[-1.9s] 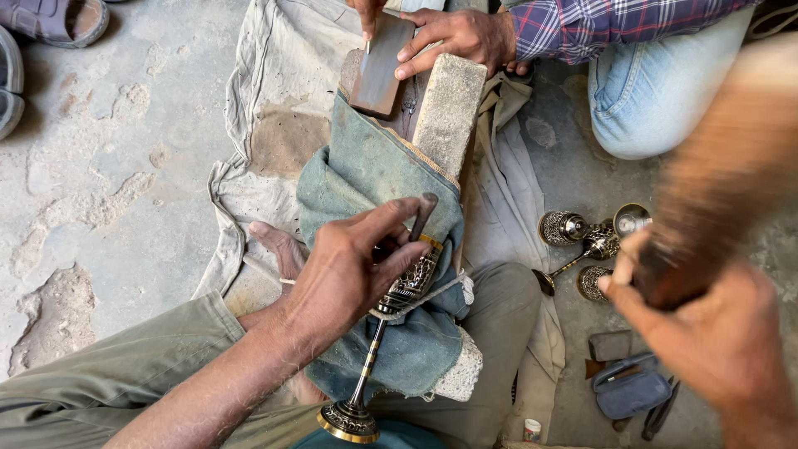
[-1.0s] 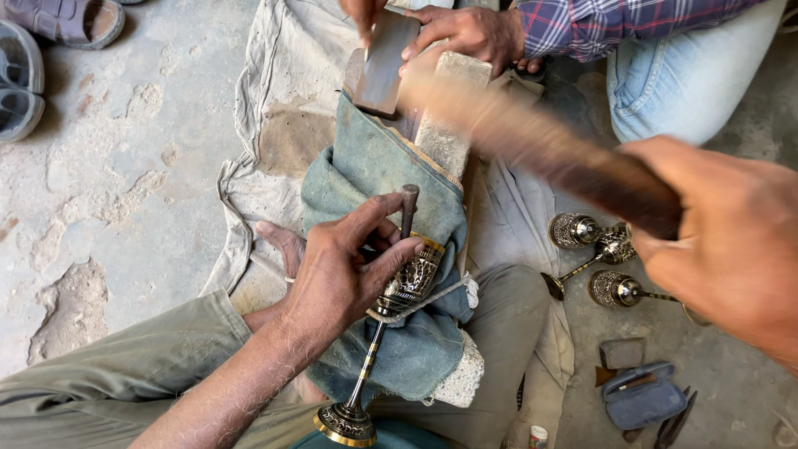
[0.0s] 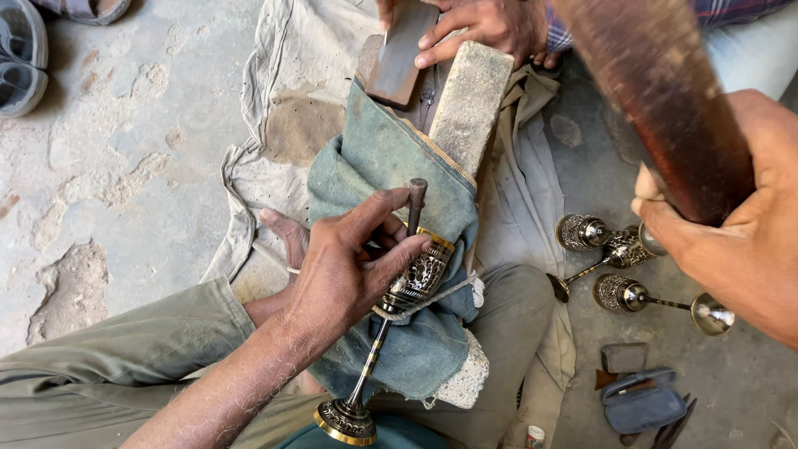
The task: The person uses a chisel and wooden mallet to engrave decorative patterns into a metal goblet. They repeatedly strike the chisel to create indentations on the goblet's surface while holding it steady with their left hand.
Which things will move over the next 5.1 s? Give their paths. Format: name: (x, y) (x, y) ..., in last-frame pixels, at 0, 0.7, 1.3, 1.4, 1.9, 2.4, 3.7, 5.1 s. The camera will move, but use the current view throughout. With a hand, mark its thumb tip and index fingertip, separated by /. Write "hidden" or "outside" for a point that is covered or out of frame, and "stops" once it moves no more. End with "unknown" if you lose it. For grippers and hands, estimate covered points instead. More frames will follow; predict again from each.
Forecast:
wooden stick mallet: (661, 94) (646, 93) (579, 167) (657, 195) (624, 278) (673, 262) (568, 251) (591, 231)
small steel chisel: (414, 210) (409, 209) (416, 214) (458, 227) (493, 251) (495, 248) (477, 240) (467, 228)
left hand: (421, 253)/(412, 204) (417, 245)/(404, 195) (432, 239)/(421, 200) (454, 268)/(459, 227) (473, 281)/(503, 235) (472, 276)/(500, 233) (455, 268)/(476, 221) (450, 260)/(471, 209)
right hand: (640, 188)/(659, 127) (622, 181)/(647, 127) (634, 276)/(648, 198) (625, 290)/(652, 223) (582, 335)/(596, 302) (610, 322)/(625, 287) (602, 317)/(597, 272) (658, 300)/(643, 255)

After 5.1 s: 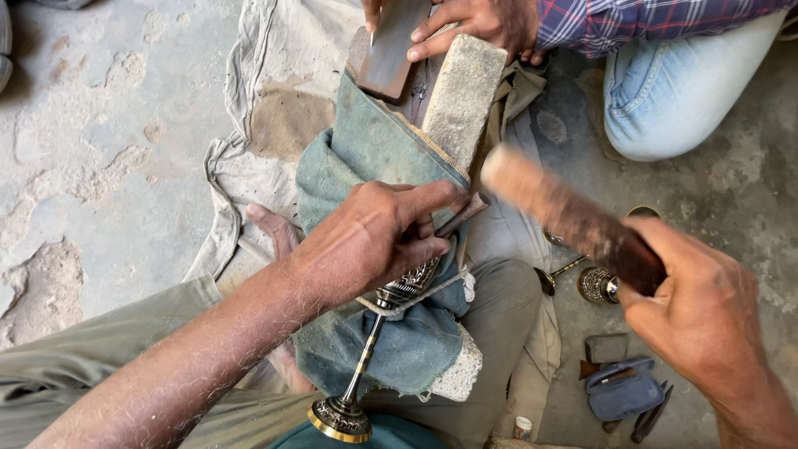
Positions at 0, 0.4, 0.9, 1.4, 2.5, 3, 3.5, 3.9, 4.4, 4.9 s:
wooden stick mallet: (577, 222) (575, 232) (674, 195) (590, 171) (568, 299) (686, 247) (622, 232) (594, 173) (533, 201) (518, 368)
small steel chisel: (459, 218) (459, 219) (462, 215) (435, 204) (463, 255) (462, 223) (447, 218) (401, 207) (393, 219) hidden
left hand: (442, 251)/(463, 199) (447, 252)/(458, 210) (450, 251)/(463, 203) (433, 243)/(418, 212) (444, 278)/(476, 245) (450, 255)/(466, 208) (451, 245)/(458, 202) (419, 237)/(395, 215) (411, 244)/(388, 224) (313, 407)/(306, 376)
right hand: (641, 288)/(627, 245) (627, 299)/(621, 250) (630, 276)/(648, 234) (640, 248)/(623, 186) (564, 377)/(583, 327) (609, 313)/(640, 273) (610, 315)/(637, 254) (632, 246)/(647, 166) (623, 283)/(611, 181) (496, 389)/(516, 347)

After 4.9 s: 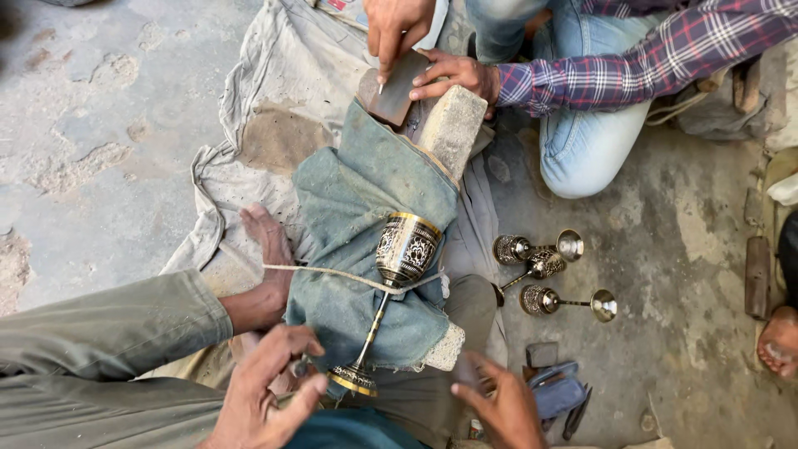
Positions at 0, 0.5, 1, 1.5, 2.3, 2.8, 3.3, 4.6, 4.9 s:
wooden stick mallet: (471, 374) (460, 390) (448, 408) (434, 429) (474, 349) (470, 340) (474, 342) (532, 299) (519, 311)
small steel chisel: hidden hidden hidden hidden hidden hidden (294, 360) (477, 255) (478, 253)
engraved black and gold goblet: (387, 294) (398, 307) (394, 312) (386, 312) (384, 320) (382, 317) stops
left hand: (317, 380)/(314, 351) (329, 408)/(347, 370) (320, 424)/(352, 374) (302, 416)/(327, 372) (331, 410)/(332, 398) (304, 405)/(310, 391) (269, 368)/(297, 335) (465, 270)/(485, 247) (465, 269)/(490, 244)
right hand: (456, 389)/(471, 354) (391, 414)/(390, 398) (376, 425)/(375, 401) (467, 390)/(474, 374) (454, 384)/(478, 359) (450, 378)/(475, 352) (455, 377)/(476, 352) (523, 336)/(534, 309) (525, 342)/(532, 316)

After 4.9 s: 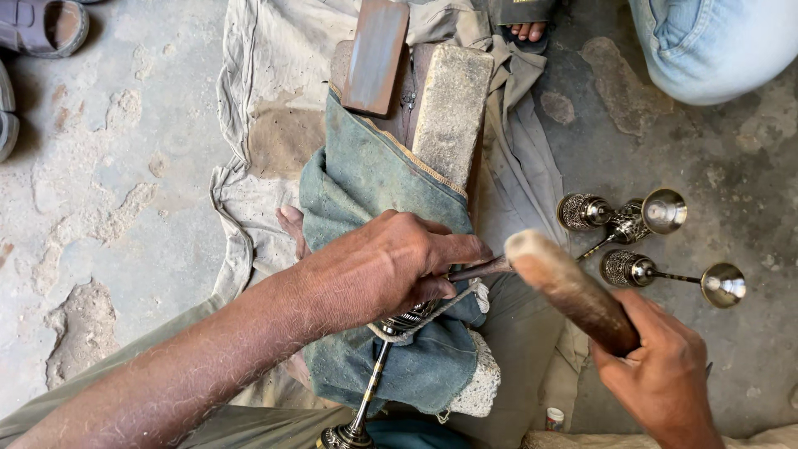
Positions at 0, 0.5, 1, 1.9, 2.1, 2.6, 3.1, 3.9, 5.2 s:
wooden stick mallet: (576, 294) (638, 261) (666, 238) (624, 208) (570, 231) (581, 220) (763, 164) (480, 120) (519, 198)
small steel chisel: (478, 269) (469, 264) (466, 259) (447, 254) (443, 254) (439, 250) (397, 227) (387, 234) (392, 232)
left hand: (460, 297)/(494, 252) (446, 296)/(472, 252) (434, 293)/(462, 245) (431, 287)/(457, 228) (432, 286)/(453, 226) (426, 286)/(446, 225) (406, 270)/(391, 222) (403, 267)/(384, 223) (402, 269)/(392, 220)
right hand: (588, 334)/(595, 301) (594, 323)/(603, 279) (601, 318)/(606, 278) (598, 287)/(607, 237) (595, 287)/(595, 248) (621, 286)/(616, 232) (648, 265)/(672, 208) (611, 214)/(588, 161) (626, 222)/(585, 158)

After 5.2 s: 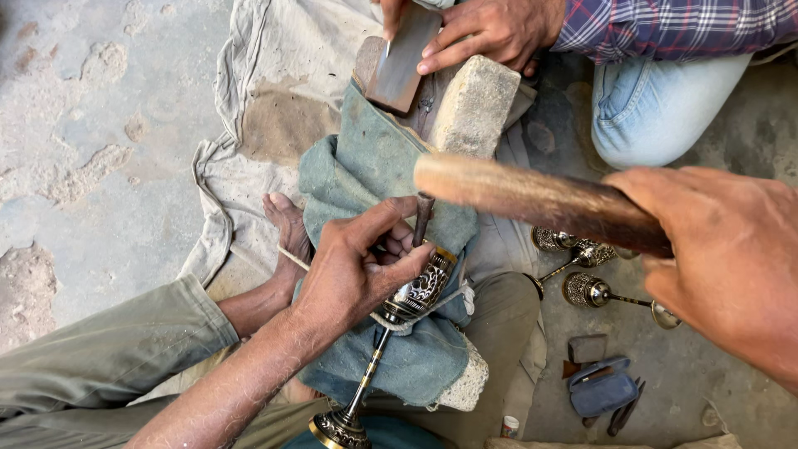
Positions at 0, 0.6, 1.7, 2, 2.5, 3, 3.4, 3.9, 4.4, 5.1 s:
wooden stick mallet: (549, 206) (575, 166) (622, 213) (606, 213) (615, 255) (579, 269) (669, 297) (573, 319) (675, 390) (610, 392)
small steel chisel: (421, 222) (423, 225) (459, 231) (461, 237) (475, 246) (472, 253) (465, 253) (460, 274) (458, 255) (467, 304)
left hand: (427, 258)/(423, 211) (428, 260)/(422, 217) (453, 266)/(468, 215) (454, 272)/(474, 220) (461, 282)/(483, 230) (454, 286)/(476, 236) (449, 288)/(479, 240) (439, 300)/(475, 263) (442, 291)/(455, 253) (437, 319)/(495, 304)
right hand: (634, 241)/(606, 181) (641, 257)/(616, 192) (636, 284)/(659, 238) (629, 285)/(641, 238) (608, 326)/(624, 291) (607, 327)/(615, 295) (594, 345)/(623, 317) (572, 363)/(598, 349) (567, 433)/(601, 379) (579, 417)/(616, 402)

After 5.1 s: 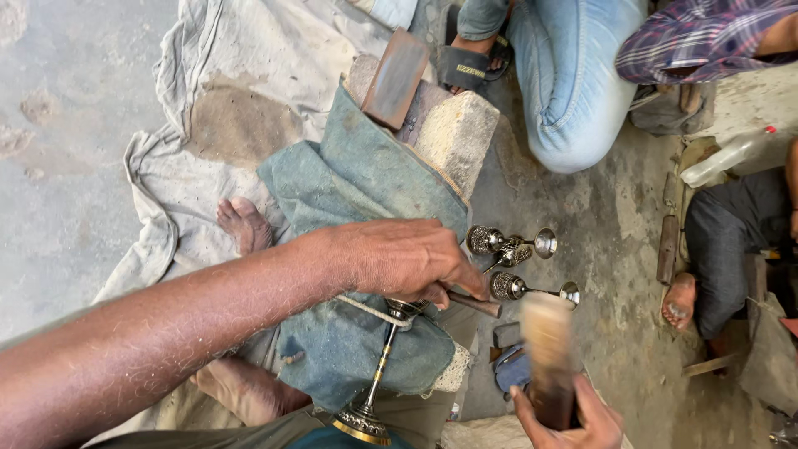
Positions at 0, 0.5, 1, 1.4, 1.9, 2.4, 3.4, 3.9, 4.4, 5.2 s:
wooden stick mallet: (549, 364) (639, 380) (575, 356) (549, 354) (559, 348) (601, 349) (693, 298) (539, 227) (531, 256) (471, 294)
small steel chisel: (471, 302) (478, 294) (477, 292) (477, 291) (478, 289) (477, 292) (420, 231) (405, 240) (361, 281) (446, 445)
left hand: (445, 317)/(496, 300) (458, 310)/(505, 283) (453, 308)/(502, 279) (449, 307)/(495, 277) (453, 309)/(500, 279) (455, 310)/(502, 285) (425, 266)/(410, 246) (412, 271)/(405, 231) (381, 322)/(369, 304) outside/(434, 417)
right hand: (527, 387)/(553, 371) (531, 402)/(559, 385) (539, 386)/(565, 368) (534, 392)/(557, 374) (548, 395)/(568, 377) (553, 378)/(572, 368) (608, 357)/(629, 330) (589, 260)/(591, 208) (540, 319)/(555, 295) (454, 339)/(438, 282)

